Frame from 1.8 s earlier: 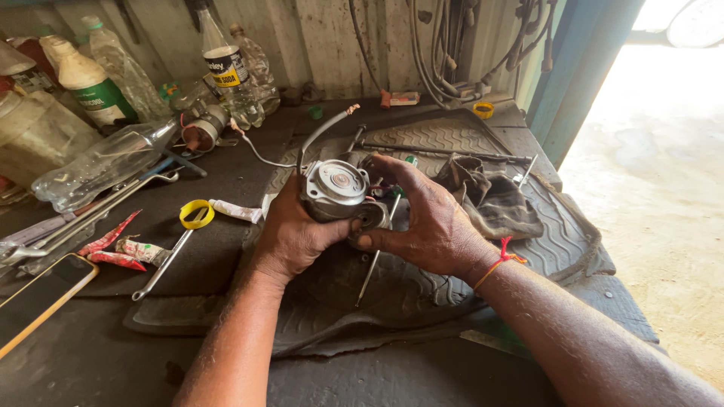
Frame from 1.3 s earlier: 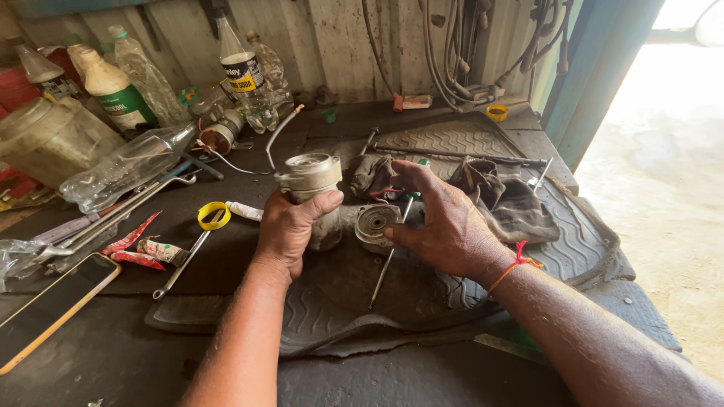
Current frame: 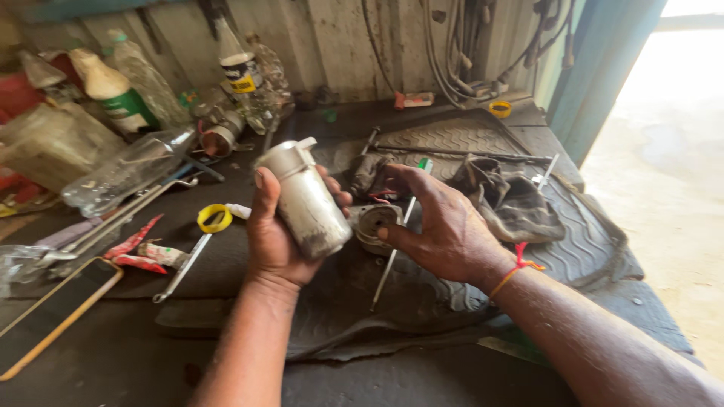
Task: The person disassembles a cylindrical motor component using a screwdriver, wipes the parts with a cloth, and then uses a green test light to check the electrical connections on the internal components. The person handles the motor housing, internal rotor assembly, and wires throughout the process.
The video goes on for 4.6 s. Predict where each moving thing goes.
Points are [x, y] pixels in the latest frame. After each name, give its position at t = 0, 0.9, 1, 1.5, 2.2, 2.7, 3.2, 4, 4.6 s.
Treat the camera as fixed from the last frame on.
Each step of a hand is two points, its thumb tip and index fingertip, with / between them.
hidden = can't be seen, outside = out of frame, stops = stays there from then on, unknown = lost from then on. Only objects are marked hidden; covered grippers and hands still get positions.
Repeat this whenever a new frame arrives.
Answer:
dirty dark cloth: [511, 201] [485, 197] [480, 194] [473, 185] [436, 195] [459, 205] [450, 169] [432, 143] [328, 181]
left hand: [252, 175]/[317, 173] [284, 175]/[293, 171] [281, 174]/[292, 169] [288, 172]/[297, 171] [299, 175]/[306, 173] [302, 180]/[306, 176] [305, 178]/[308, 176] [299, 175]/[308, 174] [282, 169]/[344, 156]
right hand: [383, 232]/[392, 162] [474, 192]/[490, 196] [487, 159]/[490, 169] [509, 114]/[489, 126] [447, 174]/[454, 144] [445, 155]/[464, 158] [453, 168]/[456, 127] [437, 162]/[461, 95] [328, 269]/[327, 179]

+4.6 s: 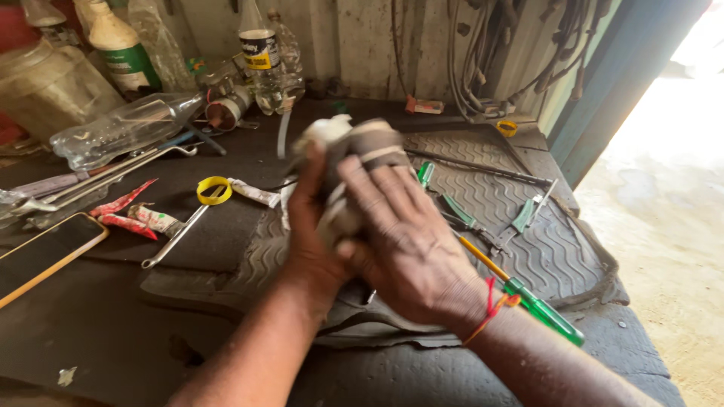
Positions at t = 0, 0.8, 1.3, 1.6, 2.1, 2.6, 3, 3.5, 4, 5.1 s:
silver cylindrical motor housing: [331, 170] [335, 167] [345, 175] [344, 175] [384, 180] [372, 181] [358, 184] [364, 200] [330, 183] [308, 188]
dirty dark cloth: [368, 158] [380, 154] [387, 194] [384, 188] [414, 210] [397, 188] [396, 190] [417, 228] [432, 212] [483, 191]
left hand: [310, 142]/[369, 140] [317, 147]/[370, 144] [331, 149]/[374, 147] [328, 154]/[388, 149] [374, 179]/[399, 149] [349, 158]/[378, 143] [355, 162]/[347, 140] [357, 163]/[367, 133] [282, 134]/[315, 128] [334, 198]/[292, 163]
right hand: [340, 251]/[354, 160] [359, 240]/[355, 180] [365, 240]/[385, 179] [364, 237]/[374, 177] [369, 240]/[418, 141] [373, 210]/[405, 130] [386, 211]/[402, 128] [379, 251]/[371, 173] [421, 225]/[414, 187] [470, 201]/[500, 162]

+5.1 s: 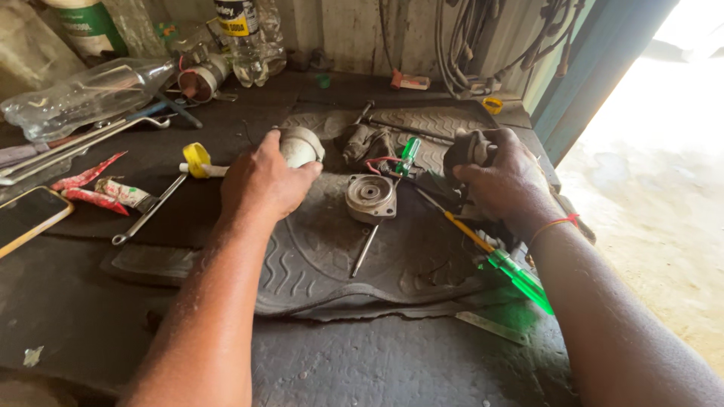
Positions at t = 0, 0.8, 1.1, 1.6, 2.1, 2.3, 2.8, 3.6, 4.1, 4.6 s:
round motor end cap with red wire: [370, 197] [370, 197] [370, 197] [378, 193] [381, 186] [356, 163] [395, 175] [372, 148] [394, 162] [408, 139]
dirty dark cloth: [469, 164] [454, 173] [492, 136] [465, 158] [416, 169] [432, 165] [404, 157] [452, 170] [516, 179] [516, 179]
left hand: [319, 168]/[274, 131] [317, 169]/[290, 116] [403, 214]/[366, 134] [397, 231]/[370, 135] [393, 220]/[370, 117] [385, 187]/[334, 106] [400, 198]/[386, 113] [392, 189]/[360, 106] [397, 199]/[373, 110] [366, 136]/[390, 140]
right hand: [456, 174]/[487, 135] [463, 168]/[465, 162] [508, 118]/[499, 95] [471, 138]/[474, 130] [396, 181]/[419, 172] [427, 155]/[435, 148] [397, 176]/[405, 169] [460, 156]/[475, 112] [389, 186]/[399, 149] [406, 175]/[415, 131]

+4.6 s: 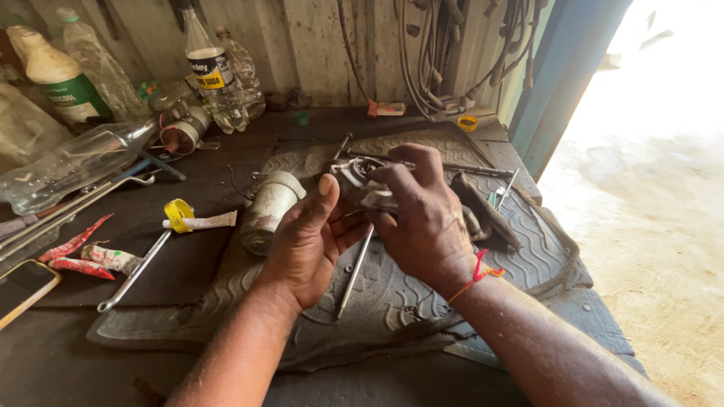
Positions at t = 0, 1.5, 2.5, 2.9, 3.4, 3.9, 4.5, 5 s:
round motor end cap with red wire: [364, 187] [334, 222] [338, 219] [338, 224] [336, 221] [343, 226] [346, 236] [353, 246]
left hand: [327, 186]/[356, 183] [295, 173]/[322, 187] [305, 170]/[321, 189] [306, 174]/[324, 181] [307, 176]/[323, 180] [315, 185]/[326, 186] [331, 203]/[329, 208] [338, 210]/[330, 214]
right hand: [375, 216]/[375, 175] [314, 272]/[335, 197] [314, 263]/[348, 224] [312, 271]/[356, 220] [312, 269]/[359, 222] [323, 276]/[363, 225] [352, 271]/[382, 208] [627, 207]/[612, 149]

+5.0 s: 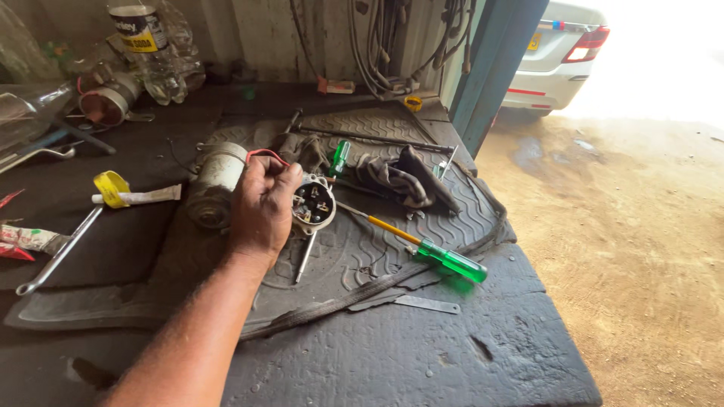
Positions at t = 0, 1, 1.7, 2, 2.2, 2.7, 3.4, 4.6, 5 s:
round motor end cap with red wire: [312, 203] [315, 201] [309, 191] [320, 197] [322, 200] [320, 192] [330, 185] [340, 187] [340, 184]
left hand: [296, 168]/[288, 174] [296, 167]/[289, 173] [287, 160]/[274, 156] [299, 165]/[285, 161] [301, 164]/[291, 162] [297, 163]/[287, 162] [303, 168]/[304, 154] [319, 181]/[325, 164] [314, 183]/[320, 163]
right hand: [550, 161]/[541, 111] [614, 217]/[625, 187] [619, 229]/[636, 201] [585, 214]/[604, 183] [563, 190]/[580, 150] [307, 229]/[328, 146] [317, 215]/[337, 145] [320, 221]/[319, 163] [317, 218]/[341, 151]

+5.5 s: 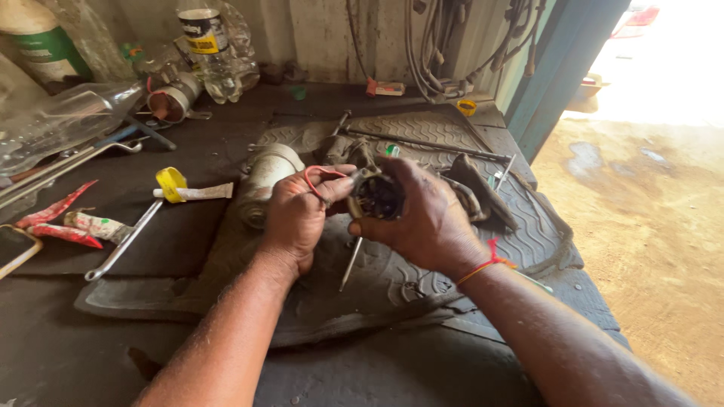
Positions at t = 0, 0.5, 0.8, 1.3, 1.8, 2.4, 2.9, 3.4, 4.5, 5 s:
round motor end cap with red wire: [376, 198] [358, 211] [355, 204] [350, 217] [350, 217] [351, 218] [353, 219] [354, 223] [350, 232] [350, 229]
green-handled tester screwdriver with yellow shaft: [520, 275] [477, 262] [480, 252] [492, 174] [488, 148] [453, 175] [443, 170] [438, 160] [439, 176] [447, 161]
left hand: [346, 182]/[352, 172] [348, 182]/[351, 173] [350, 185]/[352, 172] [347, 189]/[352, 184] [339, 172]/[353, 186] [339, 173]/[355, 185] [341, 176]/[356, 187] [343, 177]/[358, 190] [348, 185]/[354, 201] [348, 182]/[360, 199]
right hand: [357, 220]/[383, 158] [453, 264]/[462, 240] [458, 252]/[451, 231] [486, 149]/[454, 133] [448, 146]/[436, 165] [403, 175]/[396, 182] [388, 176]/[391, 183] [381, 181]/[386, 176] [366, 203]/[372, 196] [376, 192]/[378, 189]

